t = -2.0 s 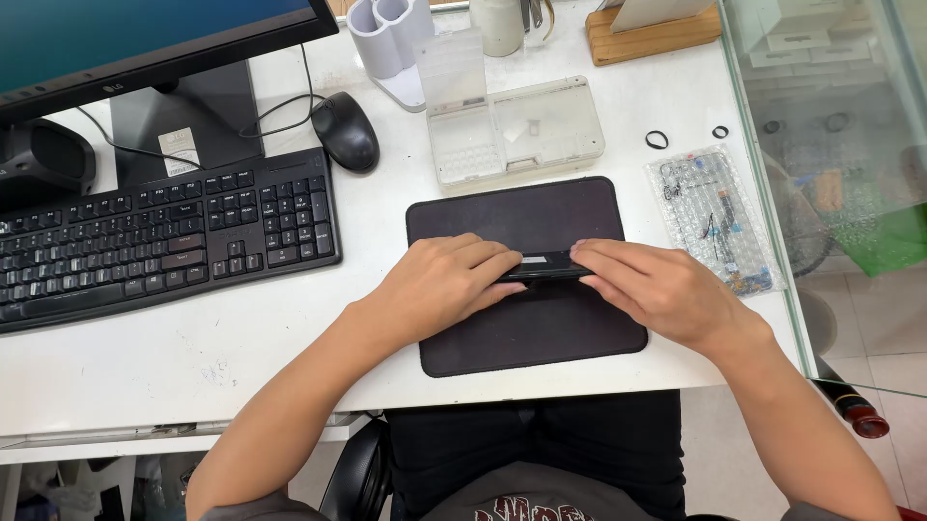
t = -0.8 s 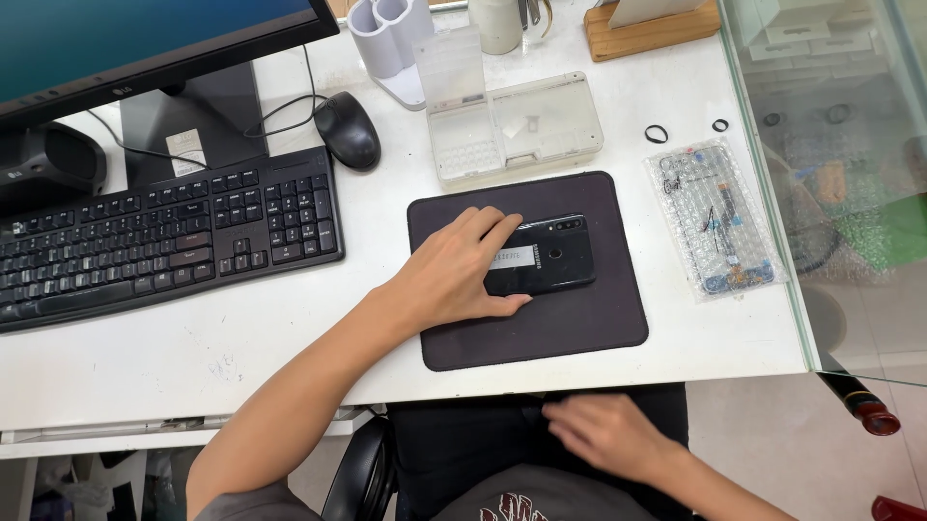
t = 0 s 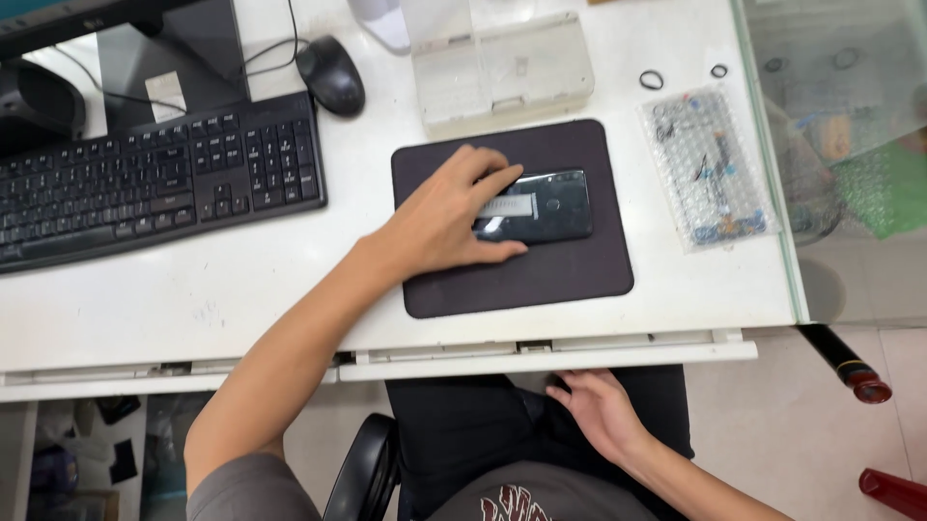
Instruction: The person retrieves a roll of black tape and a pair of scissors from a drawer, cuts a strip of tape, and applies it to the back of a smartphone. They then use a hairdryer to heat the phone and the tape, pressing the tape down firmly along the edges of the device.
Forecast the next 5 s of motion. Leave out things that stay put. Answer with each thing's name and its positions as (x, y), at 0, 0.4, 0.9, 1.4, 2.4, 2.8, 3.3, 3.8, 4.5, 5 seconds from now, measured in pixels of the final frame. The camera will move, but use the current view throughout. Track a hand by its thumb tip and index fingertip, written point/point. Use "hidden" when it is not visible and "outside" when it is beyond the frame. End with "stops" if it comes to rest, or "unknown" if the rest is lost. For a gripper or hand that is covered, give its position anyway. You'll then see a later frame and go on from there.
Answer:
black Samsung smartphone: (516, 208) (518, 216) (520, 229) (519, 227) (528, 231) (532, 228) (562, 332) (505, 435) (477, 446) (431, 470)
white desk drawer with lock: (543, 356) (557, 434) (557, 434) (557, 434) (557, 434) (557, 434) (557, 434) (557, 434) (557, 434) (544, 451)
left hand: (514, 252)/(516, 168) (512, 247)/(519, 175) (518, 255)/(516, 185) (517, 253)/(516, 185) (519, 255)/(533, 177) (520, 255)/(531, 176) (546, 363)/(559, 272) (503, 454)/(487, 362) (486, 454)/(457, 355) (472, 471)/(437, 373)
right hand: (572, 373)/(564, 360) outside/(619, 491) (634, 392)/(629, 369) (632, 389)/(626, 365) (608, 369)/(637, 317) (625, 360)/(643, 314) (633, 400)/(642, 354) (630, 430)/(627, 407) (625, 457)/(619, 425) (610, 490)/(604, 457)

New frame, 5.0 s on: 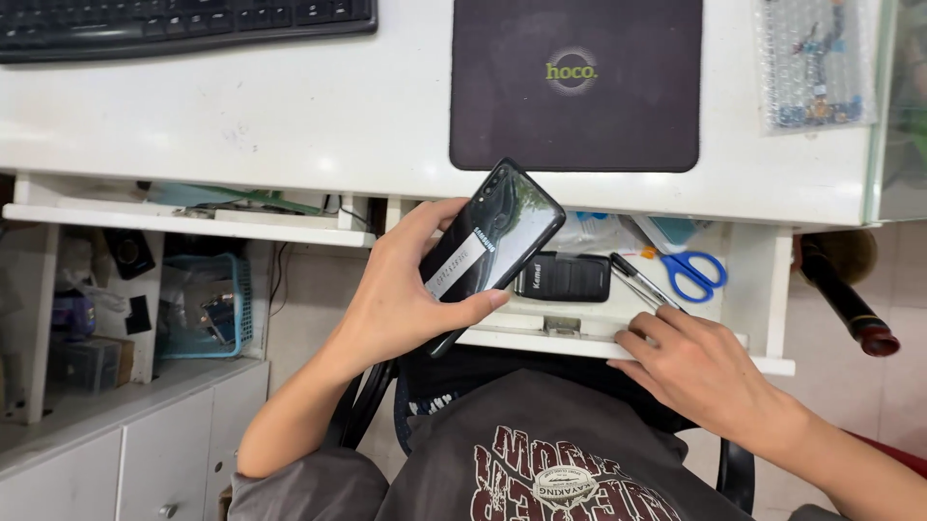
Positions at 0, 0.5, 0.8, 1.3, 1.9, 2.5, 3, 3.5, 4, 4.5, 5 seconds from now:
black Samsung smartphone: (469, 255) (513, 194) (571, 98) (560, 76) stops
white desk drawer with lock: (579, 289) (576, 330) stops
blue-handled scissors: (672, 260) (672, 260) (672, 260) (672, 260) (671, 347) (710, 378) (819, 368) (779, 341) (724, 355) (725, 384) (719, 372)
teal screen package: (666, 230) (663, 246) (658, 248) (679, 266) (633, 261) (633, 261) (651, 270) (565, 283) (577, 302) (585, 269) (599, 262)
cotton swab bag with blue logo: (591, 226) (591, 226) (591, 226) (591, 226) (591, 226) (610, 317) (583, 332) (527, 337) stops
plastic bag of white cotton: (533, 244) (533, 244) (533, 244) (494, 265) (427, 281) (409, 285) stops
left hand: (499, 298)/(471, 204) (518, 249)/(497, 140) (556, 146)/(578, 37) (569, 320)/(578, 275) (470, 320)/(470, 294) (579, 352)/(603, 315) (626, 347)/(666, 260) (578, 342)/(604, 284) (612, 245)/(620, 197) (619, 189)/(632, 169) (625, 198)/(649, 169)
right hand: (623, 367)/(623, 337) (674, 284)/(706, 251) (649, 283)/(692, 219) (687, 303)/(710, 260) (683, 374)/(677, 347) (710, 415)/(699, 367) (823, 417)/(791, 353) (780, 389)/(756, 335) (682, 378)/(699, 329) (675, 394)/(696, 343) (674, 392)/(695, 336)

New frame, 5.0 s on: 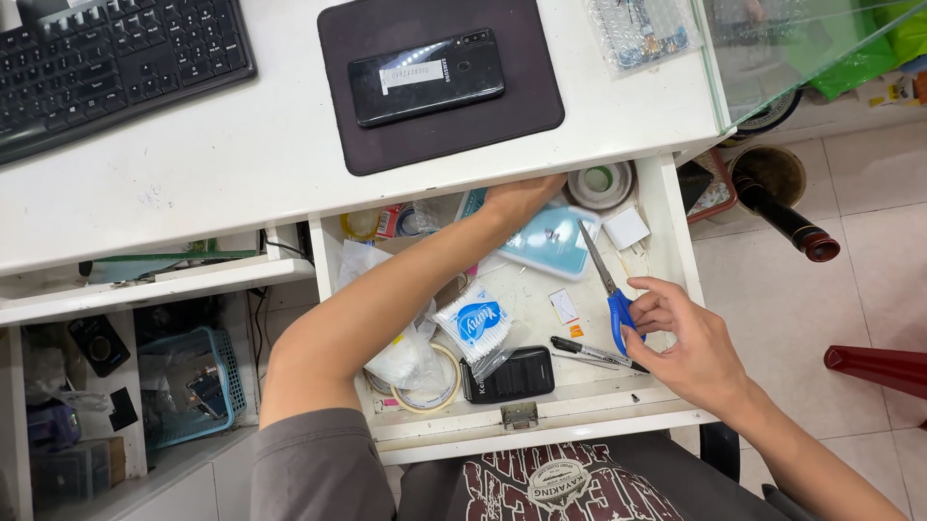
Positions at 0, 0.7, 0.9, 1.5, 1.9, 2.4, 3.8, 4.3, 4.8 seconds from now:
blue-handled scissors: (614, 294) (634, 277) (621, 236) (590, 183) (625, 209) (615, 275) (727, 267) (659, 179) (610, 270)
black tape bundle with yellow band: hidden (487, 236) (492, 237) (482, 223) (492, 214) (492, 212) (441, 181) (474, 238) (506, 209)
pink adhesive strip packet: hidden (551, 244) (548, 246) (532, 249) (540, 241) (535, 243) (574, 273) (568, 231) (568, 231)
left hand: (547, 173)/(560, 141) (491, 248)/(494, 230) (496, 253)/(491, 250) (517, 241)/(502, 229) (501, 228)/(486, 238) (503, 223)/(489, 227) (454, 191)/(448, 179) (483, 246)/(482, 243) (510, 229)/(516, 232)
right hand: (626, 337)/(631, 280) (638, 318)/(631, 270) (630, 278)/(630, 218) (588, 236)/(583, 182) (606, 253)/(615, 195) (606, 288)/(621, 240) (679, 285)/(696, 246) (670, 211)/(680, 161) (621, 325)/(590, 268)

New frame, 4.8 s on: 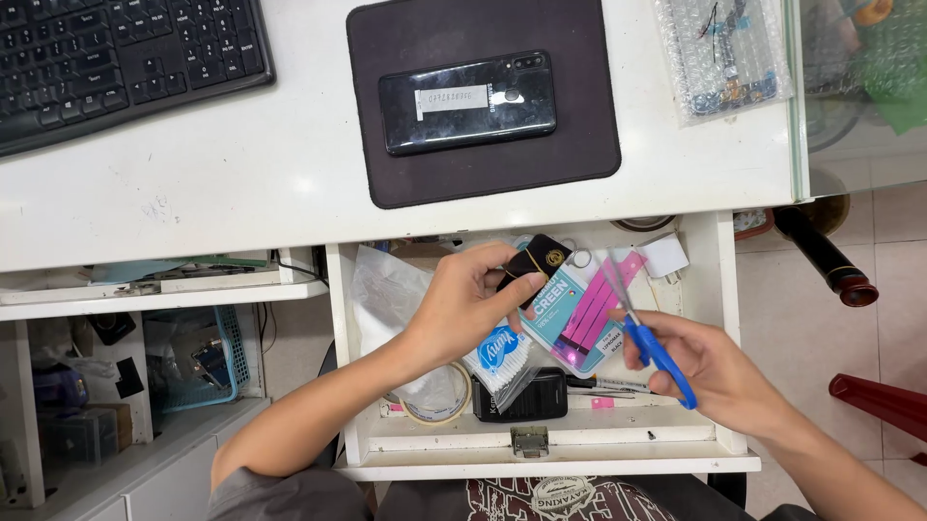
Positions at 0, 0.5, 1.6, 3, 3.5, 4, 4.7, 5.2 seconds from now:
white desk drawer with lock: (536, 350) (536, 350) (536, 350) (536, 350) (536, 350) (542, 347) (530, 274) (541, 225)
blue-handled scissors: (636, 326) (598, 325) (586, 325) (699, 115) (721, 7) outside outside outside
black tape bundle with yellow band: (533, 266) (545, 240) (563, 255) (525, 21) outside stops
black tape strip: hidden hidden hidden (631, 83) (631, 83) (631, 83) (626, 64) (622, 51)
left hand: (535, 286)/(540, 284) (534, 253)/(531, 257) (559, 269)/(553, 284) (509, 48)/(498, 29) (438, 210)/(471, 166) (445, 454)/(467, 406) (426, 329)/(436, 317) (415, 223)/(414, 235)
right hand: (642, 387)/(614, 316) (598, 379)/(587, 316) (570, 355)/(572, 343) (680, 155)/(716, 107) (720, 36)/(738, 8) (645, 26)/outside (622, 59)/(612, 46) (621, 60)/(626, 37)

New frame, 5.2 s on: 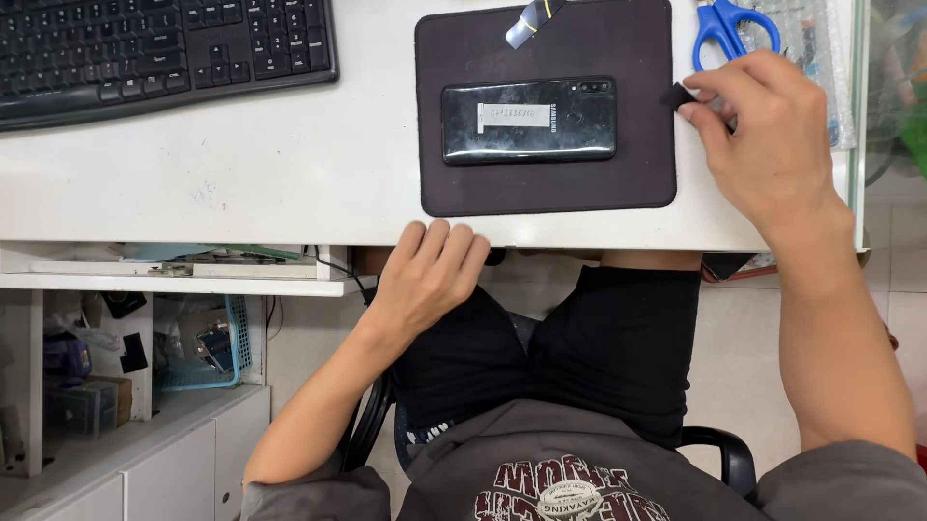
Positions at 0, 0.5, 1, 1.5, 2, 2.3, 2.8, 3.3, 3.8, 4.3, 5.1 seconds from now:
black Samsung smartphone: (527, 120) (526, 124) (480, 216) (354, 371) (388, 377) (393, 319) (361, 249) (364, 273) (407, 379) (555, 272) (549, 202)
white and pink hairdryer: hidden hidden hidden hidden hidden hidden hidden (510, 253) (613, 347) (833, 230) (878, 167)
white drawer with papers: (162, 271) (162, 271) (142, 290) (184, 290) (193, 320) (193, 320) (193, 320) (151, 281) (170, 275) stops
left hand: (462, 237)/(461, 250) (536, 176)/(526, 71) (499, 258)/(458, 195) (355, 358)/(347, 319) (382, 363)/(375, 330) (376, 310)/(395, 267) (298, 243)/(393, 199) (283, 263)/(390, 225) (343, 362)/(422, 326) (499, 235)/(592, 231) (570, 205)/(566, 166)
right hand: (682, 106)/(690, 86) (527, 333)/(516, 322) (513, 200)/(516, 188) (503, 195)/(509, 182) (496, 185)/(505, 171) (476, 167)/(486, 153) (472, 169)/(484, 155) (496, 265)/(504, 243) (685, 403)/(690, 352) (797, 293)/(861, 244) (869, 236)/(922, 184)

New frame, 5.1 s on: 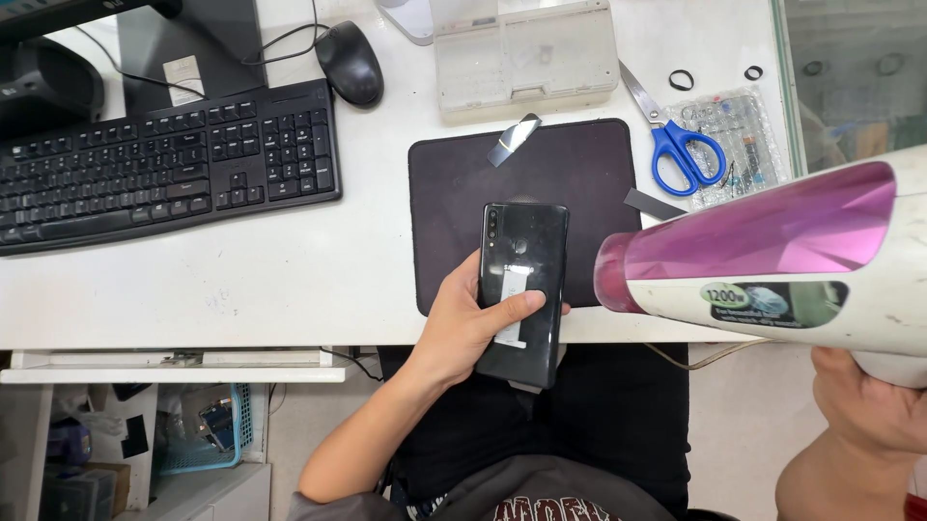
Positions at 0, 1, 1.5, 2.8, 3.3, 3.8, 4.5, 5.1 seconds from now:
black Samsung smartphone: (521, 294) (506, 325) (532, 299) (496, 316) (519, 351) (509, 345) (530, 237) (522, 236)
white and pink hairdryer: (797, 260) (755, 261) (761, 275) (711, 255) (755, 219) (736, 264) (753, 182) (729, 134)
left hand: (539, 298)/(536, 259) (542, 343)/(514, 258) (516, 298)/(515, 245) (436, 274)/(523, 271) (497, 302)/(530, 295) (547, 363)/(494, 254) (540, 236)/(479, 155) (540, 236)/(489, 143)
right hand: (799, 320)/(834, 276) (779, 305)/(796, 274) (788, 326)/(809, 295) (728, 347)/(833, 319) (774, 326)/(856, 291) (777, 357)/(833, 323) (795, 277)/(814, 236) (772, 225)/(801, 178)

